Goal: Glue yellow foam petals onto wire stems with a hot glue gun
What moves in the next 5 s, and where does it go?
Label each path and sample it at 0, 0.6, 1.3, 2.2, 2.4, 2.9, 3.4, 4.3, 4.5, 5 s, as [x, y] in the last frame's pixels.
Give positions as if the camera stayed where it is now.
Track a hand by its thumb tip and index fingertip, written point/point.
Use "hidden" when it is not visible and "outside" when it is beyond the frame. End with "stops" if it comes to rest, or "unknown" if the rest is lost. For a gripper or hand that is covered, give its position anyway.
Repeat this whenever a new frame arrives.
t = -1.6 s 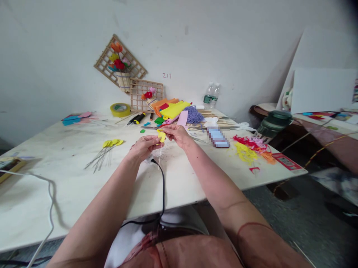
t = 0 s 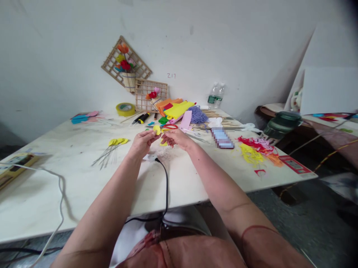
yellow foam petal on a wire stem: [157, 130] [149, 127] [147, 127] [147, 127] [147, 127] [145, 125] [116, 117] [122, 123] [139, 128] [143, 131]
white hot glue gun: [150, 157] [150, 157] [150, 157] [150, 157] [150, 157] [150, 157] [137, 154] [174, 123] [179, 116] [161, 123]
left hand: [156, 133]/[157, 131] [150, 129]/[150, 128] [149, 129]/[149, 128] [149, 130]/[149, 128] [149, 130]/[148, 128] [147, 129]/[146, 128] [120, 122]/[117, 118] [125, 128]/[124, 124] [140, 133]/[140, 130] [144, 134]/[144, 131]
right hand: [162, 132]/[163, 138] [160, 138]/[162, 139] [158, 145]/[159, 146] [157, 146]/[157, 147] [156, 146]/[157, 147] [155, 145]/[156, 147] [142, 161]/[147, 152] [176, 132]/[179, 123] [173, 123]/[174, 124] [162, 136]/[159, 134]

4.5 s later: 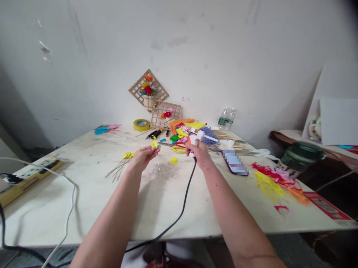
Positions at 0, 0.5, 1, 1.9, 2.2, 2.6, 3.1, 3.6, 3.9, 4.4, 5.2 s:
yellow foam petal on a wire stem: [154, 144] [157, 147] [157, 145] [159, 148] [159, 147] [159, 147] [158, 147] [160, 148] [159, 148] [157, 145] [142, 138]
white hot glue gun: [195, 138] [180, 145] [176, 148] [176, 148] [176, 147] [176, 147] [174, 147] [175, 147] [175, 147] [173, 147] [173, 152]
left hand: [155, 149]/[155, 146] [158, 150]/[159, 148] [157, 150]/[158, 147] [159, 152]/[160, 149] [159, 152]/[160, 150] [160, 152]/[160, 150] [159, 152]/[161, 150] [160, 152]/[160, 150] [160, 152]/[160, 150] [158, 151]/[159, 149] [145, 143]/[143, 140]
right hand: [187, 143]/[187, 144] [176, 155]/[173, 153] [172, 157]/[172, 156] [171, 155]/[173, 157] [170, 151]/[171, 157] [169, 151]/[171, 157] [168, 152]/[171, 157] [169, 151]/[173, 157] [168, 151]/[172, 158] [167, 152]/[172, 159] [168, 156]/[173, 156]

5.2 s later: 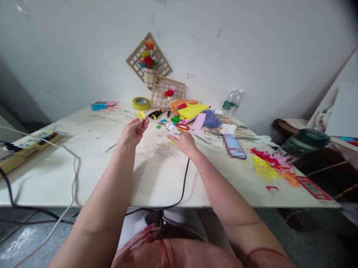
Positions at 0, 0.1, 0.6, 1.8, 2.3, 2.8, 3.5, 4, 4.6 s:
yellow foam petal on a wire stem: [141, 115] [138, 113] [146, 115] [163, 126] [162, 125] [162, 124] [163, 125] stops
white hot glue gun: [173, 131] [166, 138] [161, 147] [168, 150] stops
thin wire stem: hidden hidden hidden hidden hidden hidden [183, 132] [173, 145] [171, 139]
left hand: [144, 121]/[142, 118] [141, 119]/[139, 116] [148, 121]/[148, 117] [163, 130]/[164, 127] [163, 130]/[163, 127] [162, 130]/[162, 126] [164, 130]/[165, 127] stops
right hand: [168, 135]/[173, 136] [165, 143]/[171, 140] [159, 152]/[163, 147] unknown

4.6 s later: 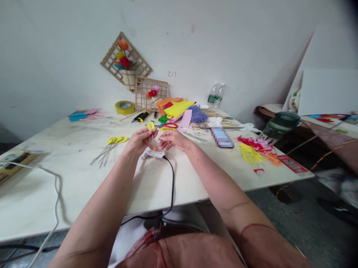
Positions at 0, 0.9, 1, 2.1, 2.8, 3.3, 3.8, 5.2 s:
yellow foam petal on a wire stem: [150, 127] [161, 132] [162, 132] [151, 125] [145, 125] [145, 125] [145, 125] [163, 134]
thin wire stem: [158, 140] [167, 137] [168, 137] [155, 140] [152, 139] [152, 139] [152, 139] [163, 148]
left hand: [152, 132]/[152, 129] [162, 137]/[162, 134] [162, 137]/[162, 134] [153, 130]/[151, 128] [148, 129]/[147, 127] [147, 129]/[148, 127] [148, 129]/[147, 127] [163, 138]/[164, 136]
right hand: [159, 140]/[160, 141] [166, 128]/[167, 127] [166, 128]/[168, 127] [153, 138]/[157, 143] [155, 143]/[156, 146] [155, 144]/[156, 146] [154, 145]/[155, 148] [162, 128]/[162, 133]

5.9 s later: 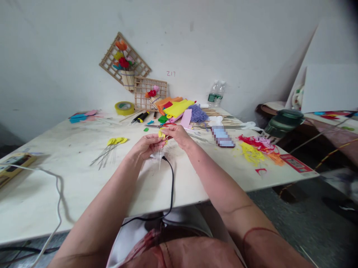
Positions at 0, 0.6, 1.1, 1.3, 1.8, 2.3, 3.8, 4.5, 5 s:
yellow foam petal on a wire stem: [162, 135] [154, 129] [147, 127] [146, 126] [141, 123] [124, 120] [136, 124] stops
white hot glue gun: [156, 156] [156, 156] [156, 156] [156, 156] [156, 156] [143, 153] [155, 125] [156, 124] [158, 124]
thin wire stem: [161, 150] [158, 144] [151, 139] [151, 139] [148, 140] hidden hidden hidden hidden
left hand: [162, 140]/[163, 137] [156, 133]/[156, 131] [149, 130]/[147, 128] [149, 129]/[148, 129] [143, 127]/[141, 127] [129, 124]/[126, 122] [139, 128]/[137, 127] stops
right hand: [160, 131]/[161, 134] [162, 124]/[161, 133] [152, 138]/[151, 141] [152, 140]/[152, 143] [154, 138]/[153, 143] [152, 157]/[155, 152] [153, 129]/[156, 136] stops

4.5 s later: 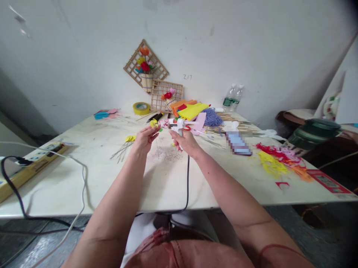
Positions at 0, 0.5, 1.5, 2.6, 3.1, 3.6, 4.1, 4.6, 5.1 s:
yellow foam petal on a wire stem: [154, 123] [155, 124] [154, 123] [136, 118] [137, 116] [154, 121] [158, 122] stops
white hot glue gun: [177, 125] [178, 125] [177, 126] [174, 129] [162, 149] [163, 152] stops
left hand: [156, 128]/[155, 126] [156, 128]/[155, 127] [156, 128]/[155, 126] [140, 122]/[137, 120] [141, 121]/[139, 119] [157, 125]/[155, 125] [161, 126]/[159, 125] stops
right hand: [170, 130]/[174, 138] [171, 130]/[174, 137] [169, 131]/[174, 140] [172, 136]/[173, 138] [162, 153]/[167, 147] [166, 139]/[164, 141] [162, 139]/[163, 143] [162, 138]/[165, 144] [164, 138]/[165, 144]

